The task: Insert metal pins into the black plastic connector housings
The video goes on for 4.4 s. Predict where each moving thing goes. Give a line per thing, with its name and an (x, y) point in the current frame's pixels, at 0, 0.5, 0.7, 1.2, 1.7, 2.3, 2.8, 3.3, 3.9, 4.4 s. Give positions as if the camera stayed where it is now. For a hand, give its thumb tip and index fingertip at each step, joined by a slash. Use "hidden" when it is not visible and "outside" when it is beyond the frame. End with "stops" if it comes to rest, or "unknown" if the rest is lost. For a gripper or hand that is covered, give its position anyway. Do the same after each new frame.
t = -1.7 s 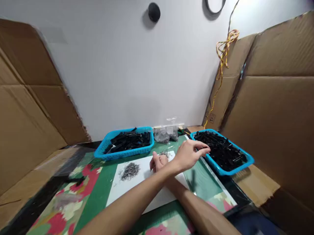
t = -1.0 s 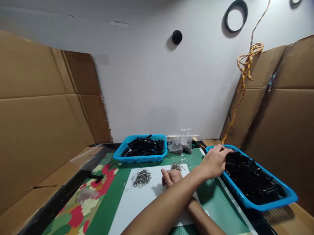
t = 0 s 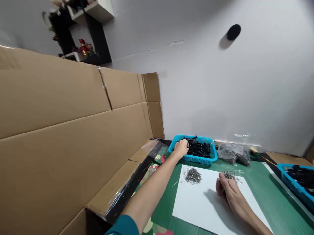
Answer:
black plastic connector housing: hidden (182, 144) (184, 155) (193, 163) (194, 163) (194, 163) (195, 164) (197, 167) stops
tiny metal pin: hidden hidden hidden hidden hidden hidden (206, 170) (197, 176) stops
left hand: (187, 149)/(188, 148) (186, 146)/(185, 145) (190, 155)/(187, 155) (190, 162)/(193, 162) (191, 166)/(192, 171) (193, 169)/(198, 174) (195, 172)/(199, 175) (195, 174)/(198, 181) (195, 171)/(197, 180) (195, 174)/(199, 182)
right hand: (217, 174)/(216, 195) (218, 175)/(207, 188) (216, 167)/(207, 177) (205, 170)/(205, 168) (204, 172)/(206, 176) (205, 170)/(208, 174) (206, 170)/(208, 172) (200, 178)/(199, 178) (201, 179)/(197, 175) (202, 179)/(198, 178)

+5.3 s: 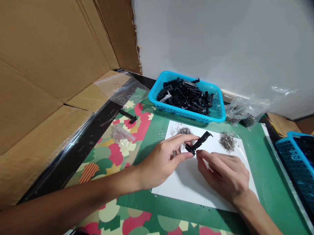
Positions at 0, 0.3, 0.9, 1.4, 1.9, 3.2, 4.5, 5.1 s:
black plastic connector housing: (199, 142) (200, 143) (200, 143) (201, 143) (201, 144) (188, 153) (200, 171) (185, 145)
left hand: (192, 153)/(199, 138) (192, 153)/(199, 139) (191, 151)/(200, 140) (191, 152)/(201, 139) (192, 151)/(202, 141) (187, 156)/(190, 149) (194, 170)/(196, 166) (193, 150)/(189, 150)
right hand: (203, 157)/(197, 158) (203, 158)/(195, 157) (200, 155)/(198, 154) (202, 155)/(198, 156) (200, 155)/(197, 155) (200, 158)/(194, 158) (200, 149)/(199, 151) (199, 148)/(196, 150)

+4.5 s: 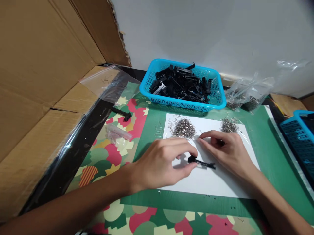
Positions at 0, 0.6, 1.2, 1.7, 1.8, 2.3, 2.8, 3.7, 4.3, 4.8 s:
black plastic connector housing: (201, 163) (183, 138) (188, 134) (183, 130) (183, 130) (188, 129) (196, 139) (185, 135) (193, 137) (196, 138)
tiny metal pin: hidden hidden (197, 144) (190, 143) (188, 143) (196, 140) (198, 142) (198, 147) (200, 147) (197, 149)
left hand: (195, 163)/(197, 158) (192, 142)/(189, 143) (190, 146)/(195, 146) (185, 141)/(186, 145) (185, 140)/(186, 143) (187, 138)/(180, 133) (194, 143)/(198, 138) (198, 149)/(179, 129) (199, 149)/(202, 149) (194, 149)/(195, 158)
right hand: (201, 140)/(200, 142) (199, 139)/(196, 141) (196, 145)/(192, 148) (194, 141)/(189, 148) (193, 145)/(187, 148) (200, 143)/(196, 145) (204, 146)/(198, 146) (208, 151)/(200, 153) (211, 153)/(202, 153) (206, 154)/(197, 153)

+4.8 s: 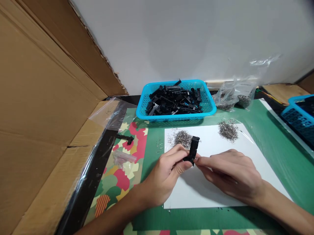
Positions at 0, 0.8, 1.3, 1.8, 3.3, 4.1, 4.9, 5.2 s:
black plastic connector housing: (193, 150) (192, 150) (194, 151) (196, 154) (195, 164) (193, 163) (192, 150) (193, 155)
left hand: (192, 162)/(197, 170) (192, 161)/(194, 165) (193, 162)/(191, 173) (190, 162)/(192, 178) (192, 167)/(193, 165) (193, 164)/(195, 165) (188, 151)/(186, 147) (190, 156)/(189, 152)
right hand: (205, 164)/(196, 166) (203, 163)/(197, 166) (202, 161)/(196, 165) (208, 158)/(198, 161) (190, 136)/(199, 161) (202, 137)/(205, 161) (233, 140)/(236, 142) (230, 140)/(234, 144)

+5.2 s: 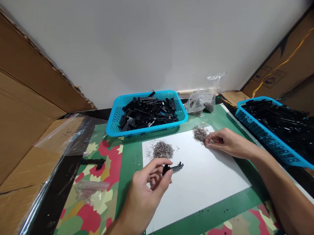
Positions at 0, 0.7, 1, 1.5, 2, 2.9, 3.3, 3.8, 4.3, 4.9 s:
black plastic connector housing: (173, 168) (173, 157) (171, 157) (171, 156) (172, 156) (173, 158) (174, 157) (174, 158) (179, 162) (181, 166)
tiny metal pin: hidden hidden hidden hidden hidden hidden hidden (214, 139) (186, 177) (178, 176)
left hand: (171, 171)/(170, 166) (169, 172)/(172, 170) (169, 172)/(172, 172) (168, 173)/(172, 170) (170, 173)/(174, 170) (169, 174)/(176, 168) (169, 174)/(175, 171) (170, 175)/(176, 173) (179, 181)/(183, 176) (175, 177)/(179, 185)
right hand: (204, 145)/(209, 148) (199, 144)/(202, 147) (204, 141)/(207, 145) (207, 144)/(208, 146) (204, 146)/(208, 147) (208, 143)/(208, 144) (209, 146)/(214, 147) (213, 141)/(216, 139) (185, 177)/(187, 177) (183, 179)/(179, 181)

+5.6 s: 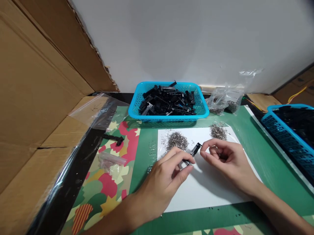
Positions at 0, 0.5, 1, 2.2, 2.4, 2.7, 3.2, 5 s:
black plastic connector housing: (193, 152) (194, 163) (197, 164) (202, 170) (203, 169) (203, 168) (202, 168) hidden
thin metal pick tool: hidden hidden hidden (227, 155) (219, 157) (219, 155) (217, 158) hidden
left hand: (191, 165)/(195, 165) (196, 175)/(197, 158) (198, 176)/(202, 165) (202, 183)/(206, 170) (203, 183)/(205, 171) (203, 182)/(205, 171) (200, 179)/(206, 169) unknown
right hand: (201, 152)/(202, 156) (203, 155)/(208, 160) (203, 155)/(208, 161) (230, 138)/(224, 161) (216, 142)/(219, 166) (219, 143)/(221, 168) (214, 146)/(215, 165) (309, 97)/(311, 105)

